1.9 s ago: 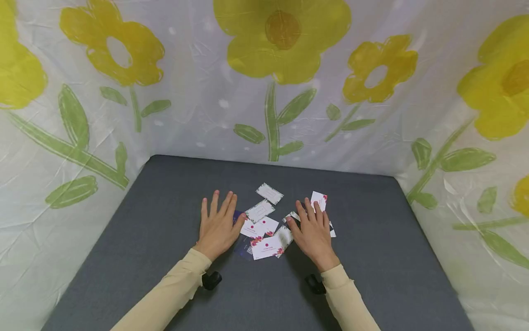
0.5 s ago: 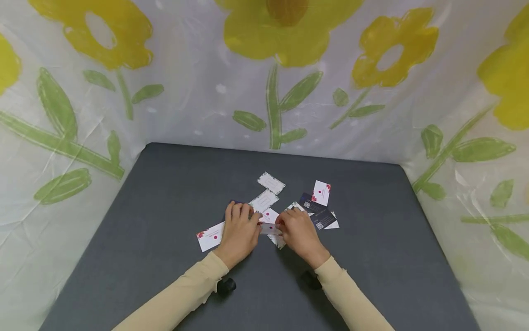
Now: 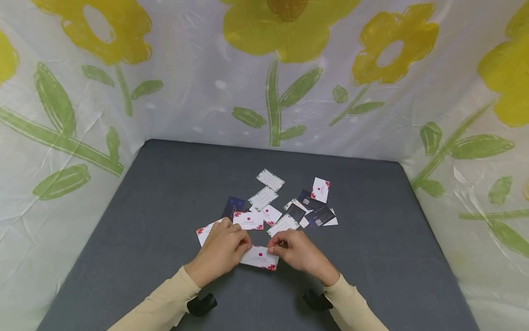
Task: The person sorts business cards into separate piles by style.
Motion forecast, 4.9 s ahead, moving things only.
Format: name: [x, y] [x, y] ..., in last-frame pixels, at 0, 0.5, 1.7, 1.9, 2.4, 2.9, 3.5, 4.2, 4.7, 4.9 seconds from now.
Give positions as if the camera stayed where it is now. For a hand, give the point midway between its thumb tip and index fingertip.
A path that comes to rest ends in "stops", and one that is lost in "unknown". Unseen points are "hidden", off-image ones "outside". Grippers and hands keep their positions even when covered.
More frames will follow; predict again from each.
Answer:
white card with red flowers: [260, 258] [247, 275] [247, 275] [247, 275] [247, 275] [247, 275] hidden hidden hidden hidden
white card with red flowers: [248, 221] [248, 221] [246, 220] [246, 219] [248, 218] [248, 251] [244, 275] [244, 277] [244, 283] [244, 283]
left hand: [245, 244] [231, 261] [235, 217] [235, 215] [237, 213] [237, 242] [231, 265] [232, 266] [229, 253] [204, 229]
right hand: [264, 248] [252, 263] [250, 218] [251, 217] [253, 211] [258, 242] [253, 265] [253, 265] [248, 259] [229, 233]

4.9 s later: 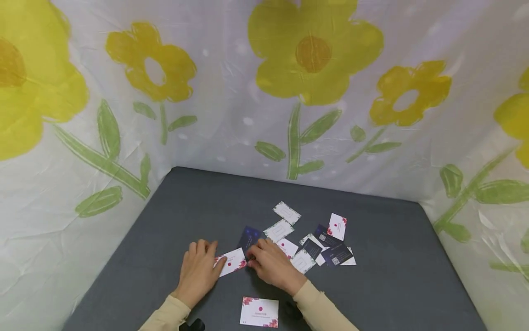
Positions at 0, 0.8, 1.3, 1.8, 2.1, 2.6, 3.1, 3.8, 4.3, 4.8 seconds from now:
white card with red flowers: [231, 262] [225, 263] [248, 262] [259, 305] [256, 309] stops
white card with red flowers: [287, 247] [287, 247] [287, 247] [287, 247] [287, 247] [287, 247] [287, 247] [286, 244] [280, 231] [260, 296]
left hand: [219, 255] [216, 260] [239, 253] [246, 294] [243, 298] [242, 298] [252, 270] [278, 241] [268, 226] [248, 278]
right hand: [244, 260] [230, 254] [256, 253] [267, 295] [264, 301] [263, 300] [276, 268] [284, 245] [286, 230] [271, 282]

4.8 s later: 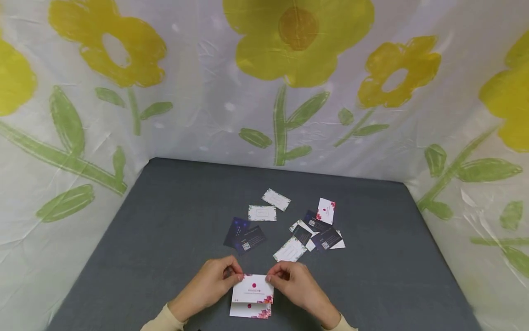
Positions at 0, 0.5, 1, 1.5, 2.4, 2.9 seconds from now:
white card with red flowers: [253, 289] [251, 303] [250, 303] [257, 306] stops
left hand: [240, 273] [236, 293] [235, 292] [240, 276] [324, 219] [316, 214]
right hand: [263, 274] [260, 292] [259, 290] [271, 266] [316, 205] [322, 205]

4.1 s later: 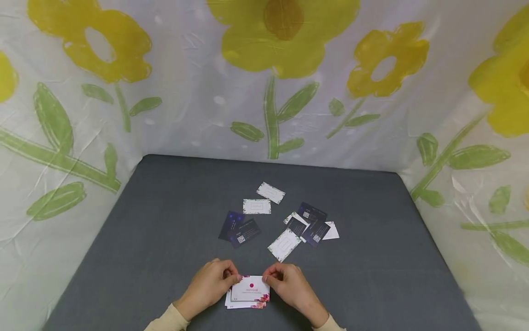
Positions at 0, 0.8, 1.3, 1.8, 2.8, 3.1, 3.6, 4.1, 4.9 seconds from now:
white card with red flowers: [250, 289] [239, 293] [240, 290] stops
dark navy card with QR code: [245, 233] [245, 233] [245, 233] [245, 233] [242, 234] [250, 225] [280, 262] [287, 288] [284, 288]
left hand: [235, 278] [239, 278] [238, 291] [237, 291] [230, 234] [236, 225] [266, 255] [273, 278] [271, 270]
right hand: [259, 277] [249, 281] [249, 292] [249, 291] [245, 227] [252, 220] [286, 254] [292, 277] [290, 273]

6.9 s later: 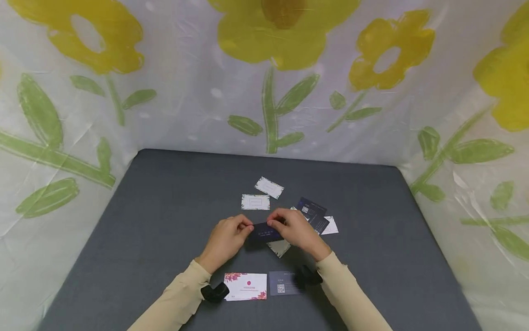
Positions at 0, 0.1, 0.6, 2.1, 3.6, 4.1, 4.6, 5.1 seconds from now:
dark navy card with blue pattern: [266, 233] [277, 253] [286, 282] [292, 287] [292, 287] [292, 287] hidden hidden
dark navy card with QR code: [318, 224] [318, 224] [318, 224] [318, 224] [313, 228] [290, 278] [293, 286] [290, 286]
left hand: [249, 229] [259, 245] [268, 273] [274, 287] [294, 223] [272, 264] [273, 273] [272, 271]
right hand: [263, 225] [275, 240] [290, 271] [298, 255] [315, 221] [296, 262] [296, 274] [294, 274]

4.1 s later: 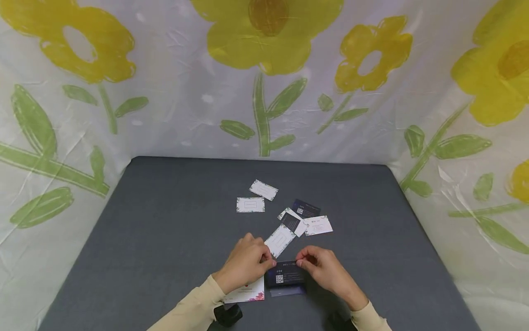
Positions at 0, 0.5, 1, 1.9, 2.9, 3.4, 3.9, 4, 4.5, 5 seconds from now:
dark navy card with QR code: [285, 274] [288, 282] [284, 282] [287, 292] [287, 292] [287, 292] [287, 292] [287, 292] hidden hidden
dark navy card with QR code: [290, 222] [290, 222] [290, 222] [288, 224] [292, 221] [286, 226] [285, 282] stops
left hand: [268, 263] [270, 273] [268, 271] [274, 238] [281, 225] [275, 220] [274, 271] stops
right hand: [292, 260] [292, 273] [291, 273] [286, 223] [287, 214] [292, 219] [293, 268] [293, 271] [290, 275] [291, 275]

